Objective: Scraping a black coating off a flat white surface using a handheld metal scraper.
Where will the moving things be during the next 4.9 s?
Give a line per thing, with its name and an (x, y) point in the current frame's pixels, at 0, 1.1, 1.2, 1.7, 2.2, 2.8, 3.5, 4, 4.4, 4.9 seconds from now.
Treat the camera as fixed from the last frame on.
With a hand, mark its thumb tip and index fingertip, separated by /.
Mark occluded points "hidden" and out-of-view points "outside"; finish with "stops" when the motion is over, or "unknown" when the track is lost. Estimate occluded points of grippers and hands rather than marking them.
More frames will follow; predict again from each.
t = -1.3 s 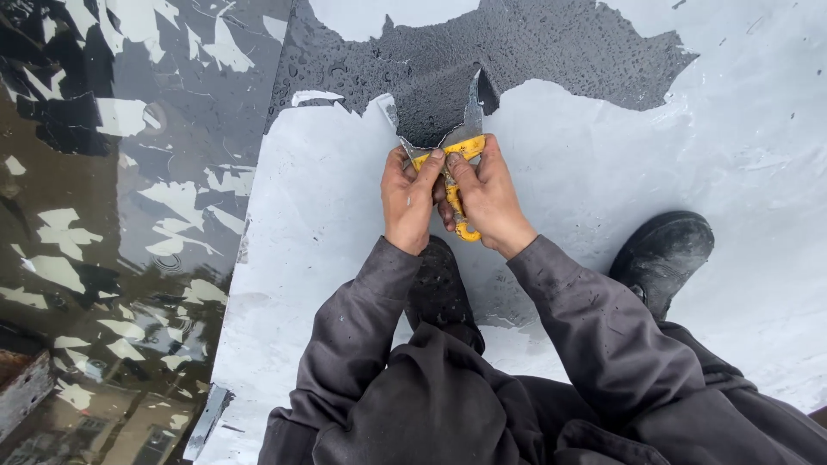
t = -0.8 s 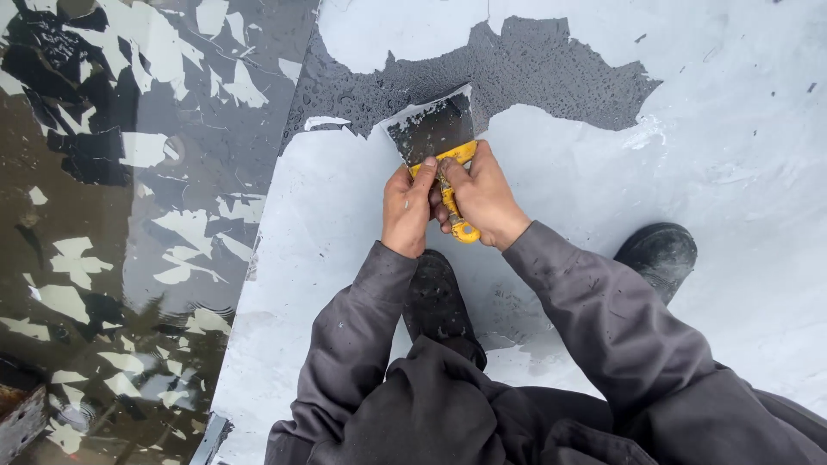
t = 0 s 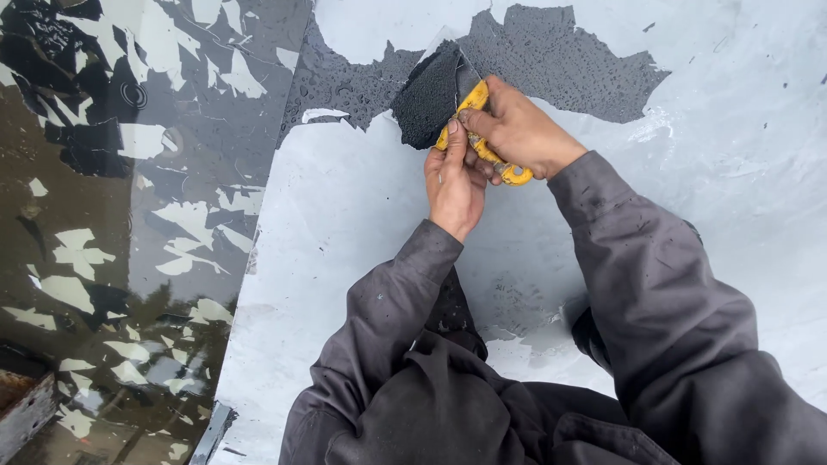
metal scraper with yellow handle: (465, 114) (294, 145) (254, 179) (360, 174) (306, 145) (311, 183) (305, 109) (392, 181) (432, 174) (434, 152)
left hand: (453, 128)/(473, 141) (305, 176)/(327, 165) (265, 206)/(289, 191) (340, 198)/(368, 198) (296, 152)/(311, 160) (278, 172)/(296, 180) (273, 84)/(289, 105) (357, 172)/(380, 180) (410, 166)/(415, 177) (410, 150)/(417, 161)
right hand: (464, 115)/(470, 111) (296, 147)/(311, 135) (262, 179)/(273, 159) (360, 187)/(363, 179) (312, 148)/(316, 143) (314, 187)/(315, 185) (298, 108)/(304, 110) (397, 183)/(396, 181) (437, 186)/(435, 186) (440, 159)/(447, 162)

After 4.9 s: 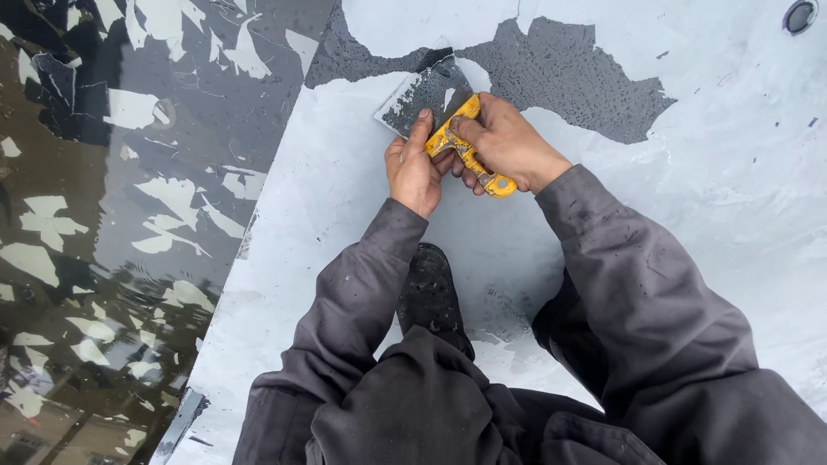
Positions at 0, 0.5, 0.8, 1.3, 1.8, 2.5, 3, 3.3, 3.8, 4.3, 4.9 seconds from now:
metal scraper with yellow handle: (448, 121) (364, 128) (370, 145) (461, 138) (394, 120) (374, 172) (496, 177) (510, 216) (565, 125) (472, 187) (462, 66)
left hand: (424, 119)/(429, 132) (342, 126)/(371, 130) (347, 146)/(378, 151) (434, 134)/(455, 146) (372, 112)/(385, 129) (347, 165)/(364, 172) (469, 169)/(472, 178) (516, 197)/(514, 200) (563, 116)/(556, 121) (384, 186)/(389, 178) (452, 234)/(453, 207)
right hand: (455, 125)/(461, 132) (367, 122)/(380, 119) (380, 151)/(390, 150) (463, 136)/(471, 141) (397, 119)/(409, 122) (376, 179)/(384, 177) (499, 189)/(495, 188) (524, 219)/(517, 216) (581, 138)/(575, 135) (482, 201)/(484, 187) (471, 87)/(468, 76)

